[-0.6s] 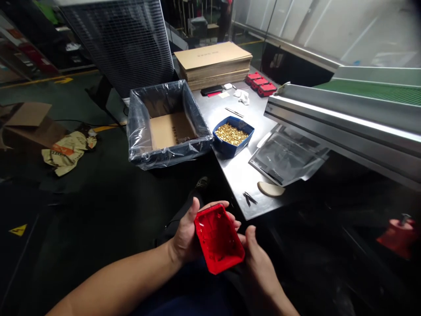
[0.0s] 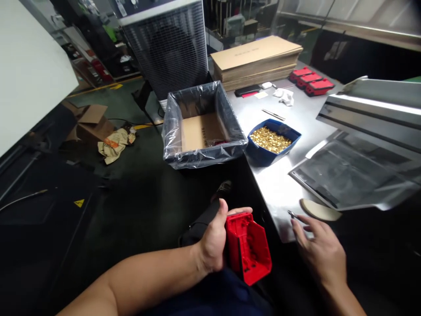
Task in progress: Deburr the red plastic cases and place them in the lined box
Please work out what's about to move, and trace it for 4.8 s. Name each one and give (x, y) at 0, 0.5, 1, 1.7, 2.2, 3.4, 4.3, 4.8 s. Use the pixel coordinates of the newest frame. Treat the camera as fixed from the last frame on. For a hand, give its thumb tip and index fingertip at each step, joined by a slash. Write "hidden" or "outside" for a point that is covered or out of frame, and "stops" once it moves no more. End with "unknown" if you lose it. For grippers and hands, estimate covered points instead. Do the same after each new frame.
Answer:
red and black plastic case: (249, 248) (246, 255) (247, 262) (254, 283) (253, 287) (256, 296) (261, 275) (287, 291)
metal nail clippers: (294, 218) (246, 242) (247, 247) (255, 249) (261, 254) (261, 256) (301, 279) (325, 265)
left hand: (219, 196)/(250, 210) (227, 204)/(255, 217) (229, 209)/(258, 224) (237, 212)/(265, 238) (242, 214)/(268, 245) (239, 218)/(277, 256) (232, 218)/(257, 246) (295, 300)/(291, 266)
right hand: (294, 221)/(297, 218) (247, 251)/(244, 245) (248, 255)/(243, 250) (260, 265)/(254, 250) (267, 271)/(260, 259) (277, 278)/(269, 257) (302, 287)/(296, 272) (334, 267)/(314, 275)

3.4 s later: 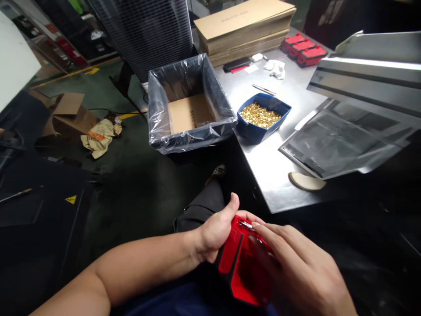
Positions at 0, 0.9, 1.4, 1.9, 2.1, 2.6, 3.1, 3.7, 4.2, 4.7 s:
red and black plastic case: (245, 262) (249, 244) (271, 253) (275, 264) (273, 256) (280, 255) (279, 268) (252, 232) (244, 226) (246, 223)
metal nail clippers: (247, 226) (284, 240) (305, 225) (294, 221) (318, 224) (335, 227) (327, 230) (274, 186) (275, 187) (277, 191)
left hand: (228, 195)/(264, 225) (222, 196)/(246, 219) (278, 259)/(276, 232) (296, 313)/(274, 249) (284, 300)/(269, 242) (274, 294)/(254, 260) (298, 272)/(274, 233) (236, 206)/(270, 203) (228, 197)/(262, 201) (257, 246)/(263, 204)
right hand: (263, 244)/(256, 226) (286, 248)/(281, 236) (315, 226)/(297, 237) (301, 225)/(287, 229) (316, 219)/(303, 220) (338, 220)/(323, 219) (336, 223)/(317, 218) (274, 186)/(275, 185) (271, 186)/(277, 183) (261, 219)/(256, 208)

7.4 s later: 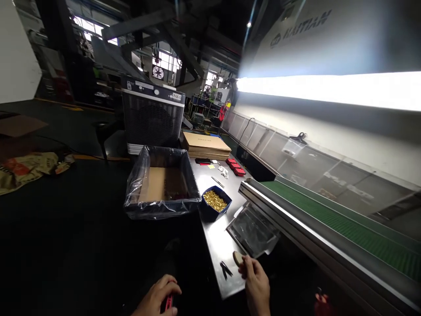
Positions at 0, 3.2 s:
red and black plastic case: (169, 304) (177, 302)
left hand: (172, 312)/(180, 296) (194, 282)/(192, 285)
right hand: (245, 254)/(241, 260) (250, 218)/(249, 224)

